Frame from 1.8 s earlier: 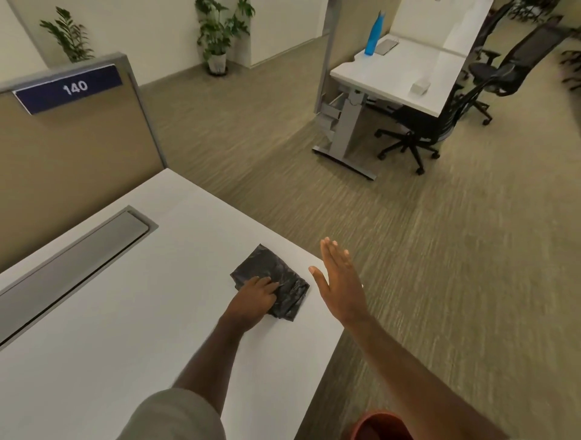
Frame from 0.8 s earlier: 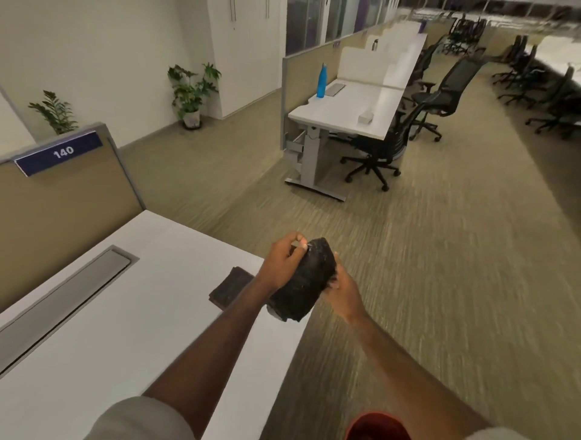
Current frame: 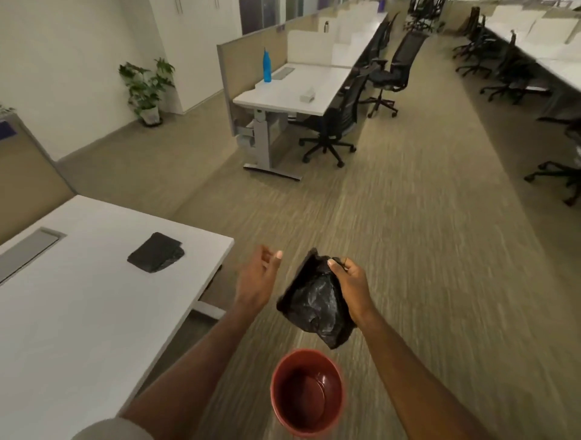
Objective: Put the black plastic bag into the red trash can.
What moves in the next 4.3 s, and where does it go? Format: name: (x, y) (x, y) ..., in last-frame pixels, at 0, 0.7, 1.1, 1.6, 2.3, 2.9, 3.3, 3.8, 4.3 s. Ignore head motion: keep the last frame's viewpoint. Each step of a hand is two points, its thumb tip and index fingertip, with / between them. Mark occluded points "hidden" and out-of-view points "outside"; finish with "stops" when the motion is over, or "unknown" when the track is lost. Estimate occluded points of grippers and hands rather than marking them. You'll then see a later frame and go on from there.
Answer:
black plastic bag: (315, 301) (315, 373) (307, 375) (330, 430) (308, 383) (312, 376) (313, 380) (308, 385) (302, 376)
left hand: (280, 252)/(276, 257) (312, 356)/(309, 351) (323, 394)/(316, 398) (319, 411)/(322, 413) (291, 361)/(290, 364) (290, 337)/(288, 345) (274, 341)/(280, 342) (288, 341)/(288, 345) (292, 331)/(292, 336)
right hand: (328, 263)/(326, 270) (325, 333)/(329, 346) (324, 364)/(326, 372) (328, 390)/(331, 401) (334, 387)/(330, 380) (352, 385)/(348, 379) (356, 383)/(352, 383) (341, 393)/(342, 396) (302, 391)/(310, 369)

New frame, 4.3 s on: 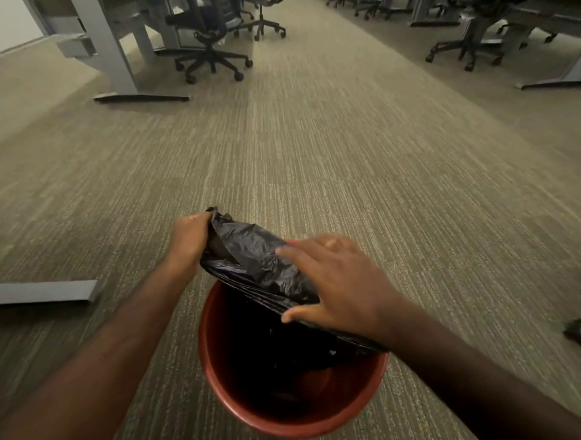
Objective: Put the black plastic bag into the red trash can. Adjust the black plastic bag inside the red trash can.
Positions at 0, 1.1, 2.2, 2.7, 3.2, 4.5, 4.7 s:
black plastic bag: (271, 289) (290, 307) (286, 345) (291, 337) (289, 349) (294, 356) (290, 362)
left hand: (218, 212)/(222, 223) (200, 309)/(206, 319) (201, 341)/(201, 352) (190, 337)/(202, 344) (190, 293)/(202, 292) (229, 289)/(226, 272) (225, 291)/(207, 319)
right hand: (282, 310)/(285, 254) (360, 272)/(351, 272) outside (381, 411)/(373, 378) (398, 264)/(380, 263) (320, 272)/(310, 265) (295, 274)/(288, 252)

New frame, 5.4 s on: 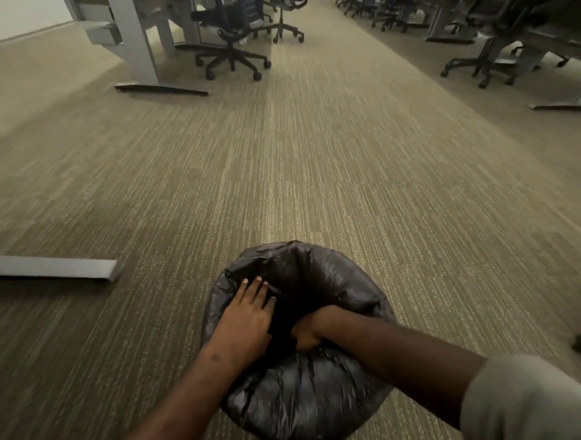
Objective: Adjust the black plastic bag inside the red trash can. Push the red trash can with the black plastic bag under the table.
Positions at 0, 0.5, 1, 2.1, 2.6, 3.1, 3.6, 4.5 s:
black plastic bag: (298, 340) (301, 339) (299, 339) (303, 343) (264, 314) (138, 271) (113, 275) (107, 274)
red trash can: (298, 345) (298, 345) (298, 345) (296, 364) (225, 363) (80, 314) (61, 314) (55, 317)
left hand: (269, 330)/(272, 289) (291, 316)/(302, 313) (295, 327)/(289, 323) (219, 283)/(209, 293) (182, 289)/(180, 292) (40, 278)/(34, 284) (17, 295)/(13, 298) (8, 298)/(5, 299)
right hand: (300, 344)/(303, 333) (289, 359)/(295, 359) (308, 378)/(307, 374) (396, 326)/(397, 309) (347, 299)/(342, 290) (219, 232)/(214, 226) (188, 228)/(187, 223) (179, 218)/(178, 221)

